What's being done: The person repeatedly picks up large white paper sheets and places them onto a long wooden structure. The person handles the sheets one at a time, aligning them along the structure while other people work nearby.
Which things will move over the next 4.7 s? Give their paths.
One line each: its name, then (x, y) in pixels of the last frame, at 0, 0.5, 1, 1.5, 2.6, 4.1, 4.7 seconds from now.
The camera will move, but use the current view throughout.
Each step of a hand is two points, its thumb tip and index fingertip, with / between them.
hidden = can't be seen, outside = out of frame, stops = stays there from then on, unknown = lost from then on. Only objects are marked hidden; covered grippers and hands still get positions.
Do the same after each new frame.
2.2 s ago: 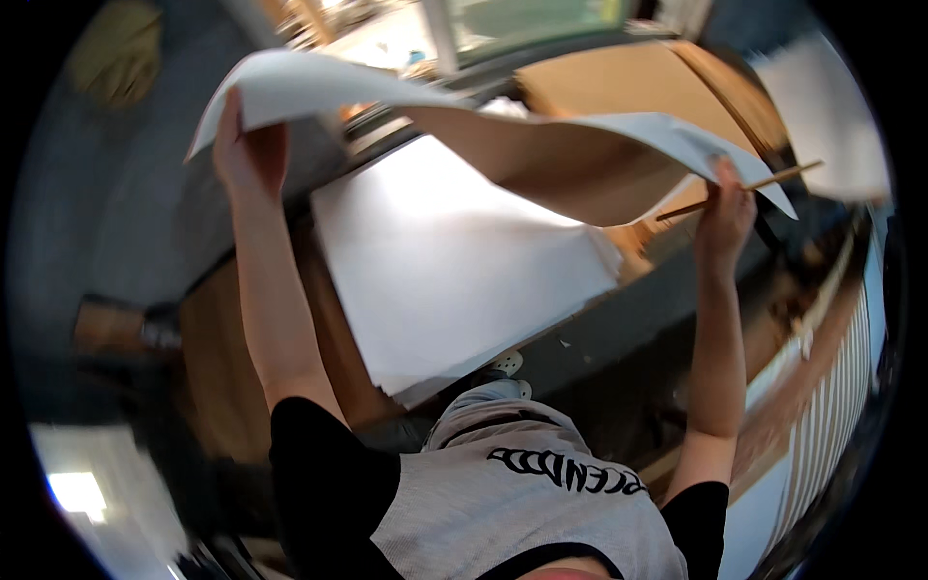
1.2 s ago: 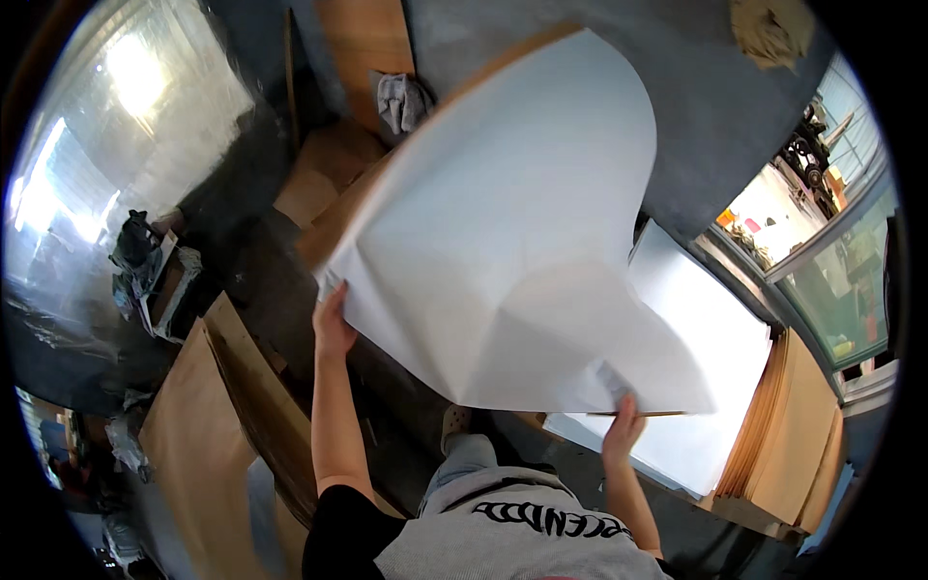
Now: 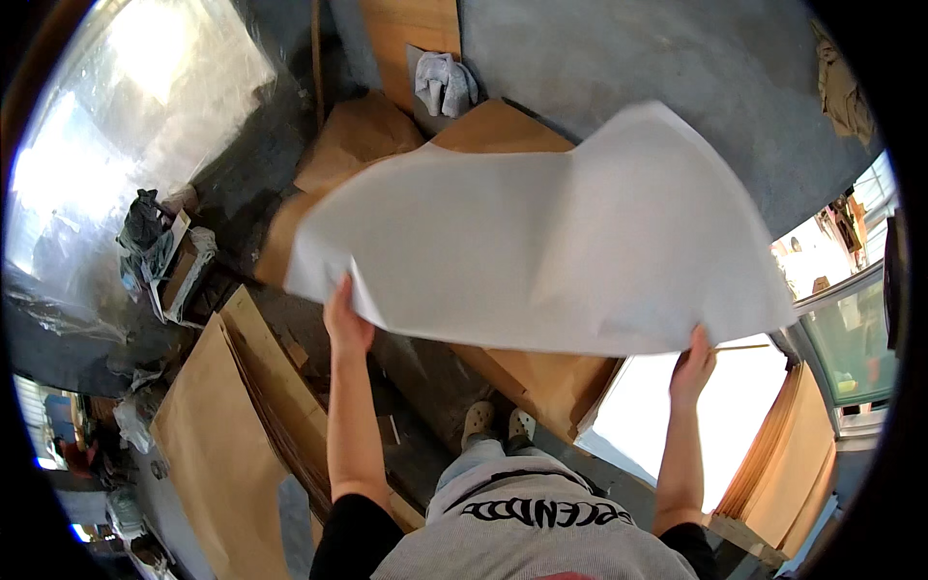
thin wooden stick: (725, 348) (625, 401) (623, 415) (606, 419) outside outside outside
white paper sheet with brown backing sheets: (544, 246) (539, 269) (522, 286) (518, 308) stops
left hand: (345, 278)/(358, 263) (425, 358)/(427, 356) (439, 378)/(442, 380) (470, 436)/(474, 441) outside outside outside
right hand: (697, 331)/(691, 318) (624, 387)/(616, 393) (621, 403)/(616, 411) (593, 406)/(585, 417) outside outside outside

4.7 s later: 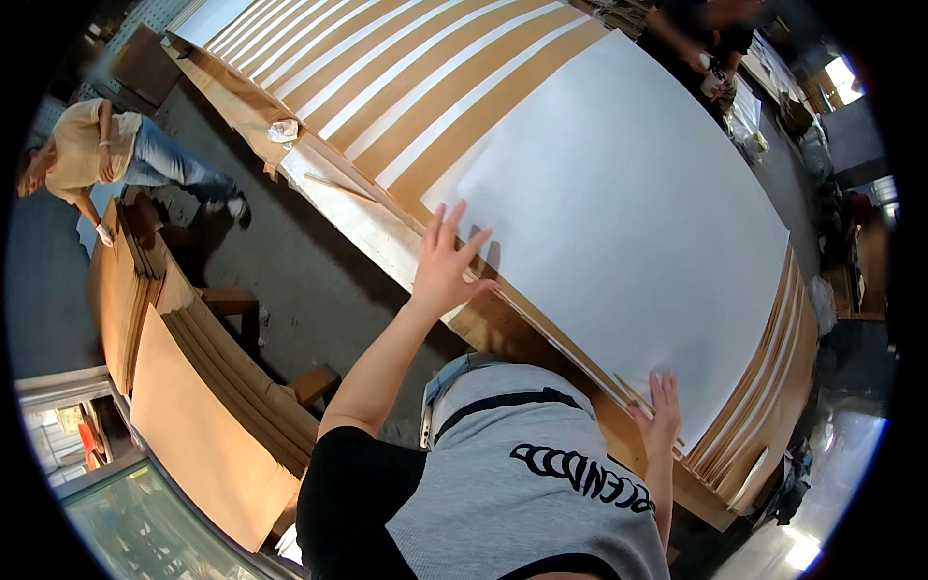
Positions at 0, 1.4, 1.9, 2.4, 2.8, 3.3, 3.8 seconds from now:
thin wooden stick: (634, 396) (626, 402) (644, 438) (658, 468) (641, 460) (675, 434) (614, 415)
large white paper sheet: (624, 225) (632, 212) (638, 257) (646, 271) (636, 251) (610, 223) (627, 215)
left hand: (492, 281)/(491, 234) (469, 273)/(467, 245) (457, 266)/(462, 241) (455, 261)/(461, 239) (455, 263)/(458, 243) (467, 271)/(466, 244) (462, 267)/(462, 241)
right hand: (636, 410)/(656, 376) (628, 413)/(649, 381) (650, 407)/(663, 391) (667, 449)/(659, 449) (665, 433)/(654, 435) (670, 431)/(664, 450) (613, 422)/(617, 425)

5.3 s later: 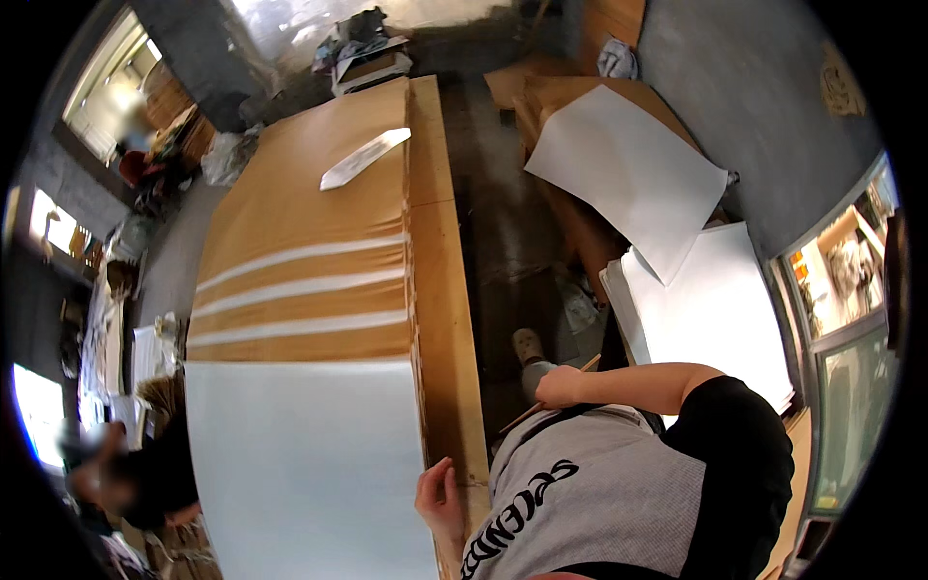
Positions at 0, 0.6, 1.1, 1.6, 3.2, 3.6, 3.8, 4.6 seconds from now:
thin wooden stick: (551, 393) (617, 265) (623, 298) (619, 279) hidden hidden hidden (425, 372)
white paper sheet with brown backing sheets: (631, 171) (631, 171) (631, 171) (612, 160) outside (139, 51) hidden (306, 499)
left hand: (451, 471)/(447, 463) (507, 252)/(510, 255) (552, 199)/(555, 215) (538, 192)/(543, 201) outside unknown
right hand: (553, 404)/(554, 400) (606, 262)/(598, 272) (633, 279)/(622, 286) (636, 270)/(628, 271) unknown

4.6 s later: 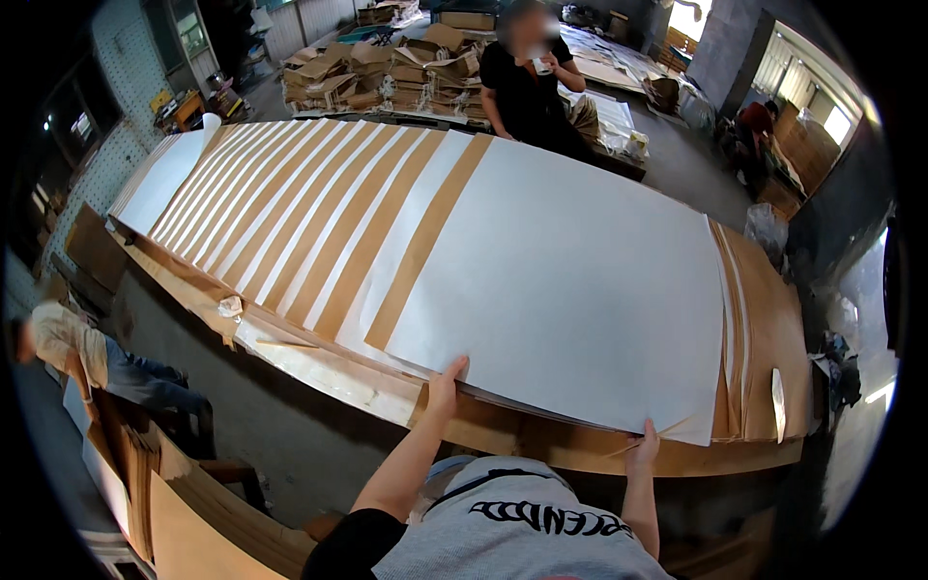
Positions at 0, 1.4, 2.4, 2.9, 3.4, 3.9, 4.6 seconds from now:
white paper sheet with brown backing sheets: (566, 283) (535, 295) (527, 293) (535, 299) (552, 316) (569, 325) (594, 314)
left hand: (461, 360)/(458, 352) (389, 360)/(395, 373) (386, 363)/(394, 376) (385, 362)/(391, 376) (425, 365)/(417, 356) (458, 395)/(463, 386) (454, 393)/(458, 385)
right hand: (651, 420)/(647, 414) (656, 417)/(651, 414) (656, 420)/(649, 414) (654, 420)/(650, 415) (648, 422)/(643, 420) (642, 422)/(632, 425) (666, 434)/(656, 438)

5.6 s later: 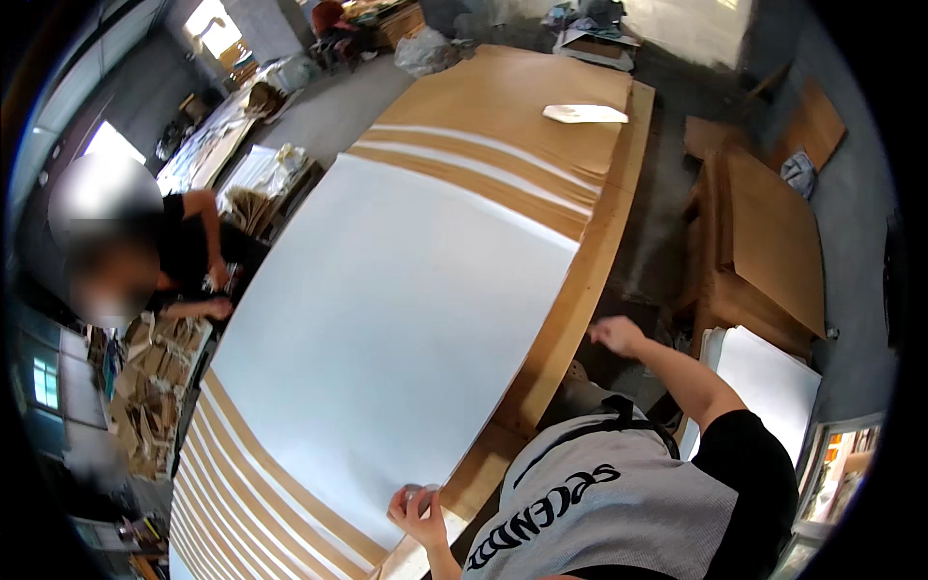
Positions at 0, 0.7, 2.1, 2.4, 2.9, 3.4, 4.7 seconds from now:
thin wooden stick: (599, 328) (683, 327) (750, 206) (764, 196) (767, 203) (769, 206) (757, 180)
white paper sheet with brown backing sheets: (384, 333) (321, 472) stops
left hand: (434, 497)/(424, 495) (628, 283)/(625, 281) (686, 131)/(685, 135) (699, 124)/(700, 127) (712, 133)/(711, 136) (712, 135)/(710, 138) (743, 172)/(740, 175)
right hand: (599, 329)/(597, 333) (683, 330)/(682, 338) (751, 210)/(750, 215) (766, 200)/(764, 202) (766, 204)/(766, 203) (767, 203)/(766, 204) (754, 181)/(756, 183)

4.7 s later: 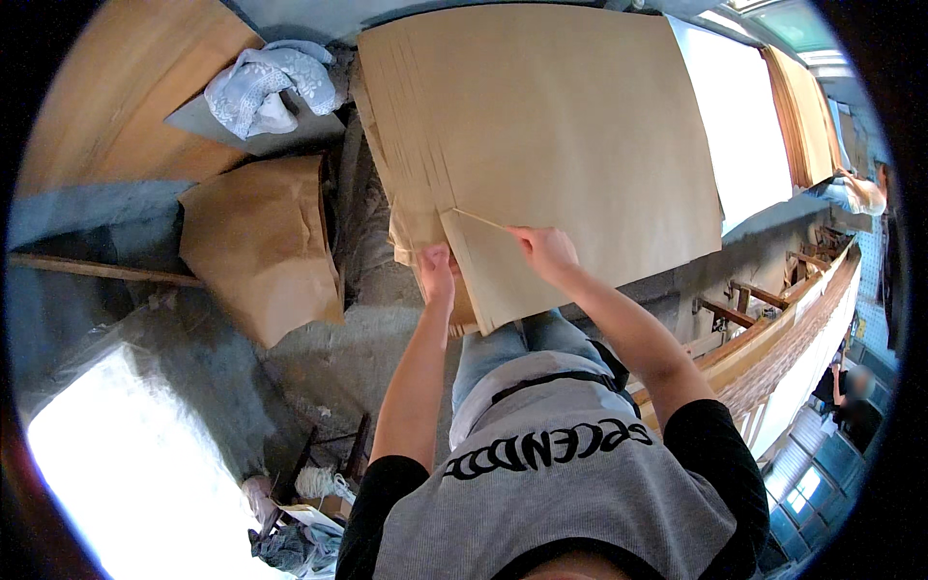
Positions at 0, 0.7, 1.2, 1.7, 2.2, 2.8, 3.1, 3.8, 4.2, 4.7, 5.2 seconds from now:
thin wooden stick: (496, 225) (709, 233) (674, 223) (642, 238) (656, 242) (725, 215) (713, 218) (691, 186) (665, 151) (491, 296) hidden
bunch of brown paper sheets: (551, 152) (553, 186) (570, 205) (559, 196) (557, 171) (578, 169) (580, 163) (559, 157) (521, 162) (437, 232) (415, 267)
large white paper sheet: (735, 123) (735, 123) (735, 123) (735, 123) (735, 123) (735, 123) (726, 141) (738, 132) (708, 161) (603, 164) (592, 184)
left hand: (446, 247)/(446, 247) (563, 302)/(558, 293) (558, 301)/(560, 302) (574, 291)/(575, 294) (573, 294)/(575, 296) (551, 305)/(552, 309) (544, 310)/(543, 313) (556, 308)/(559, 313) (574, 294)/(575, 300) (577, 297)/(575, 291) (566, 306)/(569, 308)
right hand: (530, 240)/(514, 227) (720, 249)/(716, 239) (698, 238)/(690, 229) (678, 247)/(669, 239) (683, 253)/(676, 247) (719, 234)/(719, 235) (712, 228)/(715, 229) (759, 199)/(754, 198) (677, 189)/(672, 184) (526, 302)/(524, 290) (661, 264)/(653, 273)

